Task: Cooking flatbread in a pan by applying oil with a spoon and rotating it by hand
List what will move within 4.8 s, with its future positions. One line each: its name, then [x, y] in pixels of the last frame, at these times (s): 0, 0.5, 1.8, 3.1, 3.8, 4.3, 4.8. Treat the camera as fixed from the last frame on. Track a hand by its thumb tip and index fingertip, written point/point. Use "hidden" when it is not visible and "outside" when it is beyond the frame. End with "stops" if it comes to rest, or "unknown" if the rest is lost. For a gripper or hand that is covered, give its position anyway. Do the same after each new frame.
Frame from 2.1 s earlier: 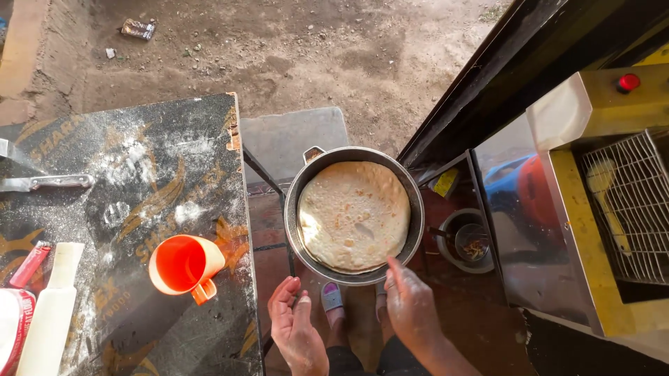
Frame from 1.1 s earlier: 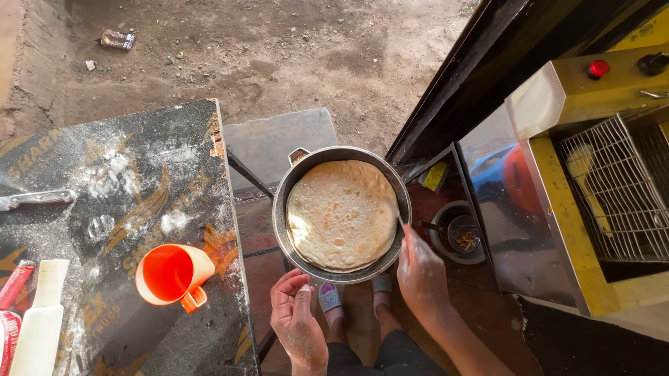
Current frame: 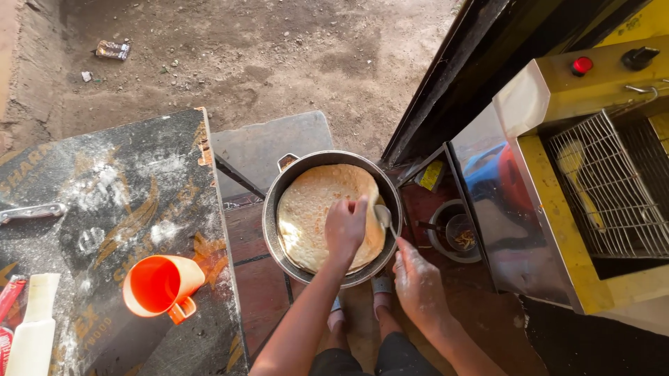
metal spoon: [391, 229] [395, 220] [304, 278] [264, 280] [443, 218] [426, 211] [425, 223]
left hand: [363, 198]/[360, 216] [347, 205]/[347, 213] [312, 277]/[339, 278] [281, 277]/[294, 263] [363, 211]/[329, 187] [351, 199]/[309, 201] [367, 246]/[339, 195]
right hand: [399, 257]/[397, 238] [408, 242]/[403, 227] [348, 277]/[333, 284] [306, 282]/[303, 268] [438, 263]/[428, 263] [430, 260]/[420, 259] [430, 272]/[420, 268]

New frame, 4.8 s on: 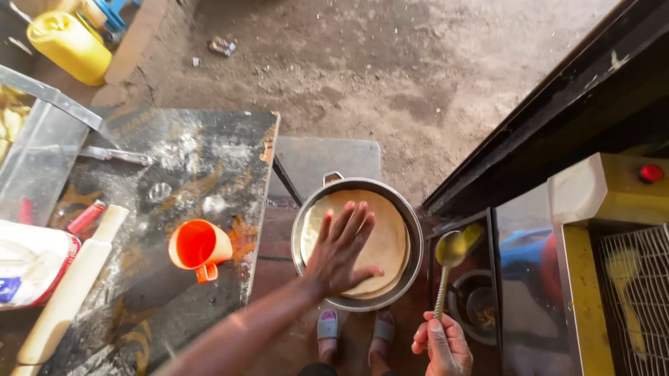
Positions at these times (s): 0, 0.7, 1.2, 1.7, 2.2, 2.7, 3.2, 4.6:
metal spoon: [445, 272] [396, 255] [384, 253] [381, 257] [388, 260] [428, 273] [424, 274] [278, 312]
left hand: [383, 272]/[372, 217] [301, 290]/[304, 281] [282, 292]/[289, 284] [278, 292]/[288, 283] [342, 269]/[335, 250] [391, 246]/[341, 215] [384, 272]/[356, 218] [286, 316]/[307, 325]
right hand: [435, 319]/[427, 313] [395, 303]/[384, 299] [386, 299]/[375, 297] [383, 299]/[373, 297] [388, 299]/[379, 298] [424, 310]/[414, 306] [422, 310]/[412, 308] [320, 252]/[342, 220]

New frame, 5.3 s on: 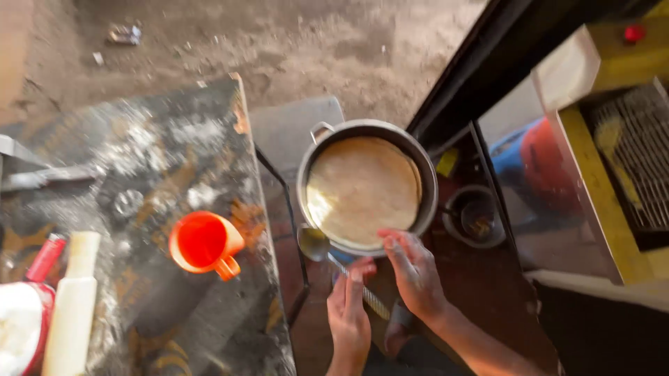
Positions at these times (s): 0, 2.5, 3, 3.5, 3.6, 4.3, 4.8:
metal spoon: [341, 269] hidden hidden [404, 219] [414, 192] [461, 171] [477, 168]
right hand: [386, 240]/[376, 234] [387, 228]/[395, 215] [390, 272]/[391, 265] [407, 247]/[395, 251] [424, 229]/[407, 228] [469, 208]/[454, 205] [490, 202]/[473, 203]

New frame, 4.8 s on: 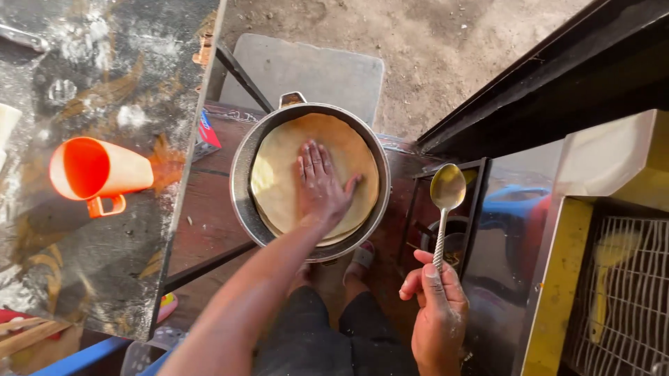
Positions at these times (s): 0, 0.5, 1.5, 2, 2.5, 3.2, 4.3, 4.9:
metal spoon: [443, 217] [386, 222] [322, 241] [356, 160] [375, 172] [328, 177] [386, 174] [377, 195]
left hand: [359, 174]/[322, 145] [167, 257]/[206, 223] [170, 252]/[185, 247] [208, 256]/[219, 253] [261, 249]/[273, 247] [318, 183]/[312, 169] [349, 201]/[348, 150] [277, 220]/[286, 212]
right hand: [432, 267]/[416, 255] [379, 276]/[369, 264] [309, 294]/[309, 274] [370, 192]/[370, 171] [380, 199]/[378, 177] [332, 220]/[333, 193] [400, 221]/[401, 201] [381, 226]/[385, 210]

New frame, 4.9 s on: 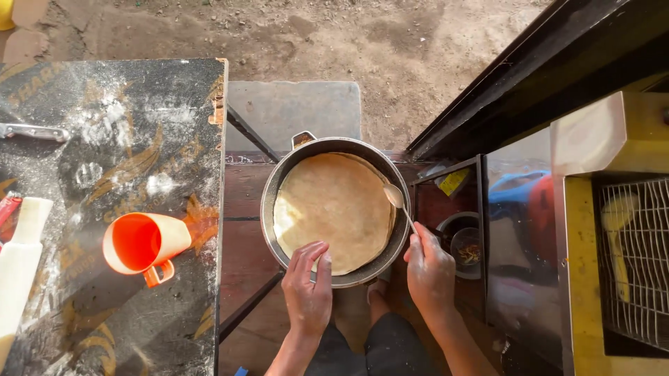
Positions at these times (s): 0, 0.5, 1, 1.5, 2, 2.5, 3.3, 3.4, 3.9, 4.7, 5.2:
metal spoon: [405, 212] [400, 219] [397, 213] [398, 211] [402, 208] [374, 219] [395, 219] [362, 237] [268, 289] [279, 272] [358, 241]
stack of round flatbreads: [333, 213] [333, 213] [338, 207] [341, 207] [343, 205] [347, 204] [343, 206] [343, 206] [337, 211] stops
left hand: [324, 255]/[329, 246] [362, 213]/[366, 201] [369, 206]/[371, 188] [367, 191]/[372, 198] [359, 198]/[364, 202] [349, 195]/[349, 207] [372, 215]/[386, 225] [363, 233]/[383, 240] [268, 281]/[294, 278] [281, 267]/[298, 258] [201, 292]/[174, 296]
right hand: [416, 240]/[414, 224] [407, 239]/[406, 227] [408, 229]/[401, 220] [403, 239]/[405, 222] [406, 236]/[409, 220] [380, 258]/[384, 237] [412, 255]/[406, 236] [388, 269]/[380, 251] [311, 252]/[289, 217] [311, 283]/[303, 274] [368, 282]/[367, 251]

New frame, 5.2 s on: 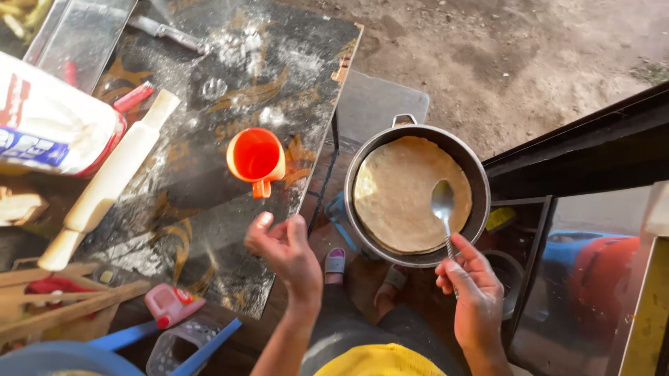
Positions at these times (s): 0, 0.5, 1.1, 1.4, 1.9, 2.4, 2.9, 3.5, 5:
metal spoon: [446, 226] [432, 235] [460, 252] [479, 259] [468, 266] [467, 269] [467, 267] [462, 268] [448, 195]
orange plastic mug: [256, 157] [256, 155] [291, 203] [353, 236] [375, 233] [385, 236] [391, 235] [392, 237] [342, 241]
left hand: [296, 220]/[272, 215] [264, 194]/[259, 192] [296, 238]/[306, 238] [340, 271]/[348, 265] [360, 267]/[368, 269] [369, 270]/[376, 275] [375, 269]/[383, 274] [376, 270]/[385, 275] [332, 276]/[343, 277]
right hand: [447, 264]/[450, 238] [438, 284]/[429, 262] [489, 283]/[472, 283] [515, 292]/[493, 290] [502, 296]/[483, 295] [501, 298]/[479, 299] [498, 294]/[477, 295] [494, 295]/[472, 298] [459, 211]/[454, 196]

